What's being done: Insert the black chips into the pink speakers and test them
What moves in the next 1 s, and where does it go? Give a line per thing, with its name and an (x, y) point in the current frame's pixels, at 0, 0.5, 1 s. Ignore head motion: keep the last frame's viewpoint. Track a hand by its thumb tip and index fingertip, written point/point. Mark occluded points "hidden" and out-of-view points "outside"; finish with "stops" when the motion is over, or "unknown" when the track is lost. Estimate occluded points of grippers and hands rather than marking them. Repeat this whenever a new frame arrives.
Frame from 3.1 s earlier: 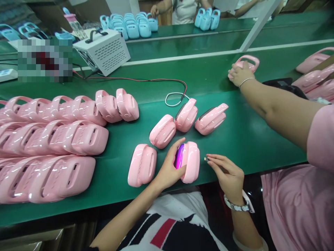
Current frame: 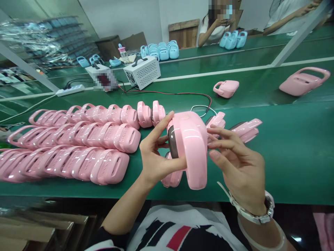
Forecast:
left hand: (193, 151)/(172, 114) (187, 149)/(171, 113) (192, 150)/(181, 116)
right hand: (209, 149)/(209, 149) (223, 154)/(223, 157) (227, 161)/(227, 162)

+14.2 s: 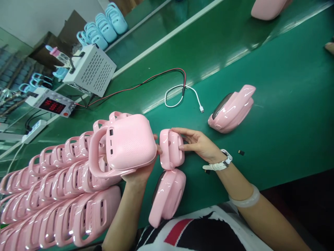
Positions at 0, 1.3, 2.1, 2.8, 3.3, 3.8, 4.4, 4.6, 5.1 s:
pink speaker: hidden hidden (163, 154) (162, 154) (162, 153) (162, 153) (165, 91) (167, 78) (173, 39)
pink speaker: (172, 149) (175, 148) (178, 149) (177, 150) (175, 151) (191, 58) (189, 36) stops
small black chip: hidden (202, 151) hidden hidden hidden (203, 159) stops
right hand: (178, 149)/(172, 129) (200, 154)/(201, 152) (168, 147)/(172, 136) (168, 148)/(171, 137) (167, 154)/(171, 150) (174, 34)/(180, 42) (142, 73)/(154, 77) unknown

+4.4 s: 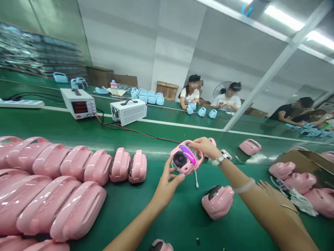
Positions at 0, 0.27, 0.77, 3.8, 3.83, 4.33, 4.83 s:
pink speaker: (184, 158) (191, 153) (205, 142) stops
pink speaker: (218, 202) (218, 202) (218, 202) (161, 197) (163, 197) (183, 170) (202, 146)
pink speaker: (162, 246) (162, 246) (162, 246) (162, 246) (162, 246) (162, 246) outside
small black chip: hidden hidden hidden (212, 218) (212, 223) outside outside
left hand: (184, 173)/(172, 157) (160, 210)/(162, 191) (171, 196)/(170, 182) (163, 196)/(156, 178) (165, 195)/(156, 177) (176, 184)/(166, 169) outside/(165, 242)

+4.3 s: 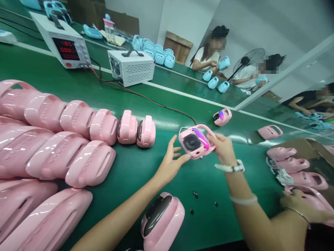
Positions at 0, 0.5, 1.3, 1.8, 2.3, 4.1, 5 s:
pink speaker: (196, 142) (214, 121) (237, 146) stops
pink speaker: (163, 222) (168, 215) (167, 221) (172, 218) (171, 198) (224, 130) (224, 130)
pink speaker: (55, 223) (55, 223) (55, 223) (55, 223) (55, 223) hidden (161, 189)
small black chip: (192, 211) (192, 211) (192, 211) (192, 211) (192, 211) (192, 211) (185, 196)
small black chip: (195, 195) (195, 195) (195, 195) hidden hidden (197, 194) (217, 191)
left hand: (188, 154)/(175, 139) (162, 228)/(169, 195) (167, 205)/(173, 199) (174, 205)/(178, 187) (177, 196)/(169, 166) unknown
right hand: (204, 135)/(206, 137) (223, 117)/(220, 118) (183, 220)/(180, 192) (186, 223)/(189, 196) (184, 203)/(190, 195) (199, 194)/(200, 190) (190, 197)/(189, 199)

